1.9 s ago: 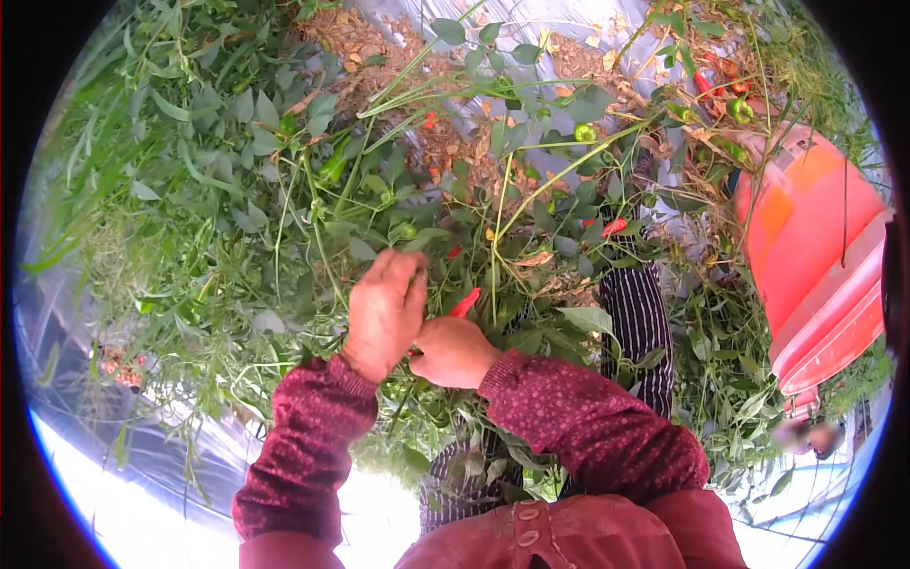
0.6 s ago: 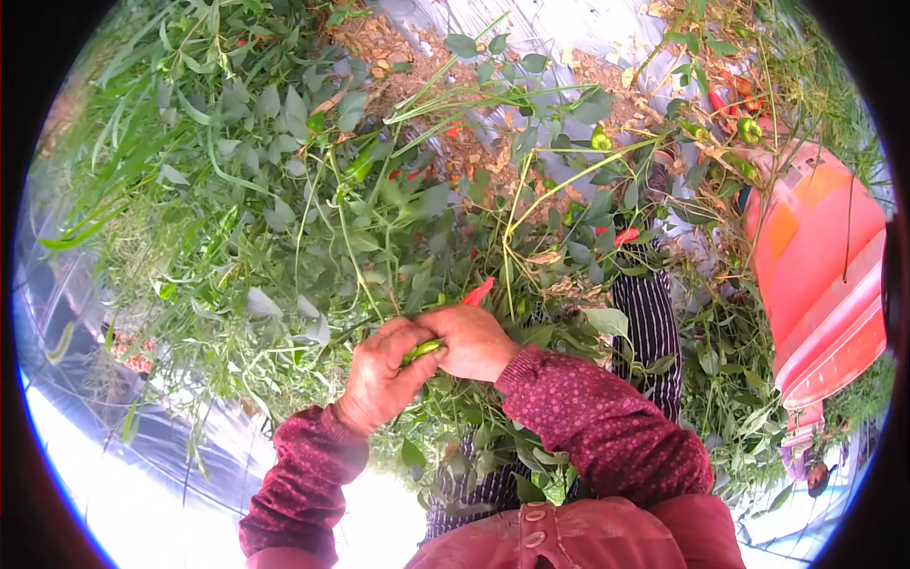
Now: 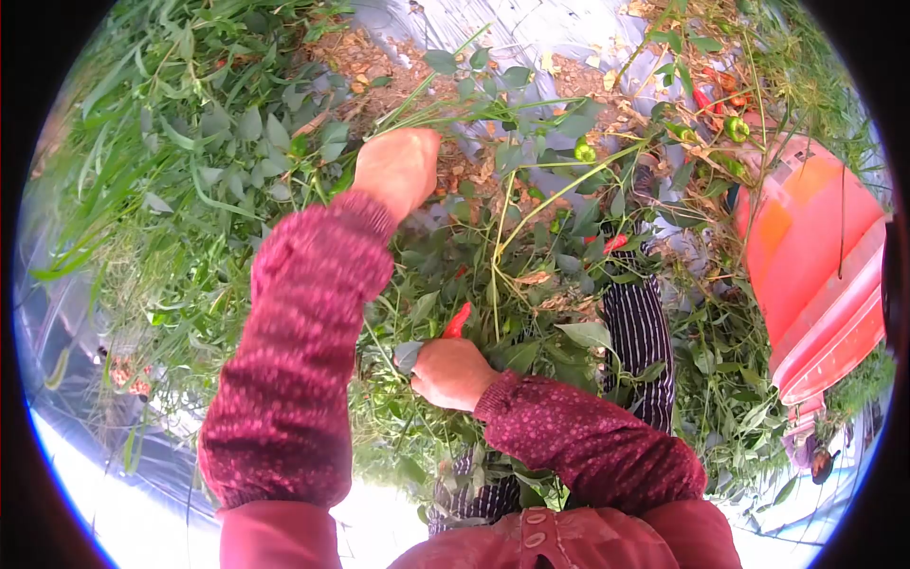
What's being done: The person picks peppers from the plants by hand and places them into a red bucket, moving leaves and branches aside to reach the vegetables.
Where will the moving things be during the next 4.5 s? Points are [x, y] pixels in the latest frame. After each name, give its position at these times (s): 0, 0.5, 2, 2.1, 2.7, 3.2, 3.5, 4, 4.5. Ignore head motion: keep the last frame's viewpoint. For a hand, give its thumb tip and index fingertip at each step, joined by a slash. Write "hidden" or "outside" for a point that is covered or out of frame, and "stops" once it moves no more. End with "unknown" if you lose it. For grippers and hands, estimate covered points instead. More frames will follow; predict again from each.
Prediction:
handful of green peppers: hidden hidden [411, 119] [409, 136] [402, 214] [399, 281] [408, 268] hidden hidden
leafy pepper plant branch: [408, 358] [411, 355] [376, 342] [379, 347] [387, 359] [389, 356] [385, 365] [379, 366] [383, 359]
left hand: [419, 165]/[424, 153] [392, 225]/[393, 218] [382, 145]/[377, 135] [355, 176]/[353, 169] [347, 215]/[342, 196] [390, 291]/[391, 257] [411, 283]/[392, 264] [339, 242]/[325, 240] [356, 255]/[350, 253]
right hand: [421, 381]/[430, 375] [419, 380]/[428, 372] [398, 367]/[381, 346] [408, 369]/[384, 351] [413, 374]/[401, 361] [409, 372]/[406, 360] [404, 381]/[390, 357] [402, 378]/[379, 351] [407, 374]/[385, 346]

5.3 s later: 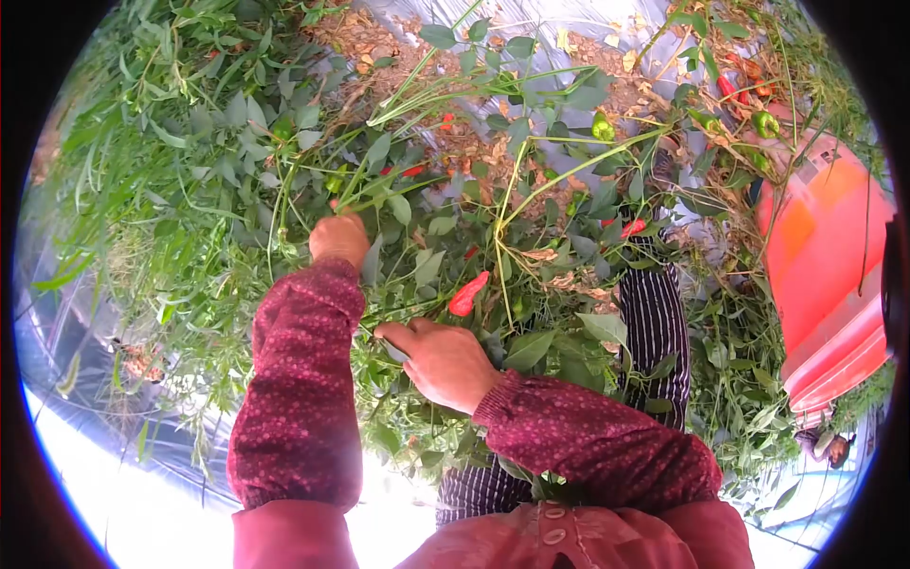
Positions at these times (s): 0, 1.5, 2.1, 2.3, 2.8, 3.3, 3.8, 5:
handful of green peppers: hidden [369, 379] [425, 403] [449, 413] [547, 288] hidden hidden hidden
leafy pepper plant branch: [394, 349] [407, 328] [403, 336] [393, 338] [511, 325] [490, 342] [476, 352] [420, 328]
left hand: [349, 229]/[336, 211] [383, 371]/[376, 346] [439, 412]/[444, 386] [465, 417]/[477, 379] [590, 233]/[586, 182] unknown
right hand: [415, 362]/[391, 329] [417, 340]/[400, 300] [404, 349]/[380, 328] [406, 356]/[389, 331] [489, 313]/[507, 253] [873, 400]/[876, 362] [766, 434]/[787, 423] [441, 346]/[434, 325]

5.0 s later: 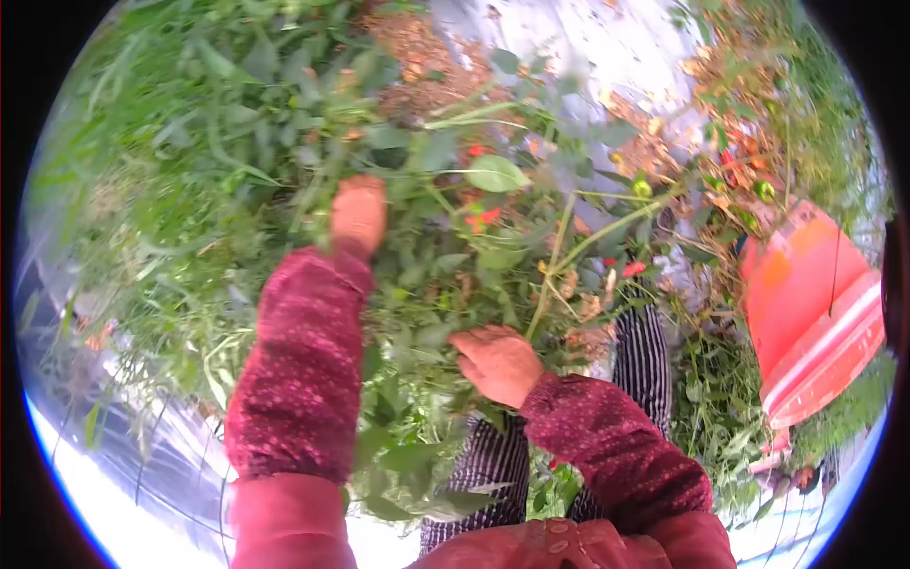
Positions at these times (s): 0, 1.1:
leafy pepper plant branch: [441, 341] [463, 362]
left hand: [372, 199]/[375, 182] [258, 268]/[254, 245]
right hand: [462, 362]/[456, 340] [501, 412]/[481, 386]

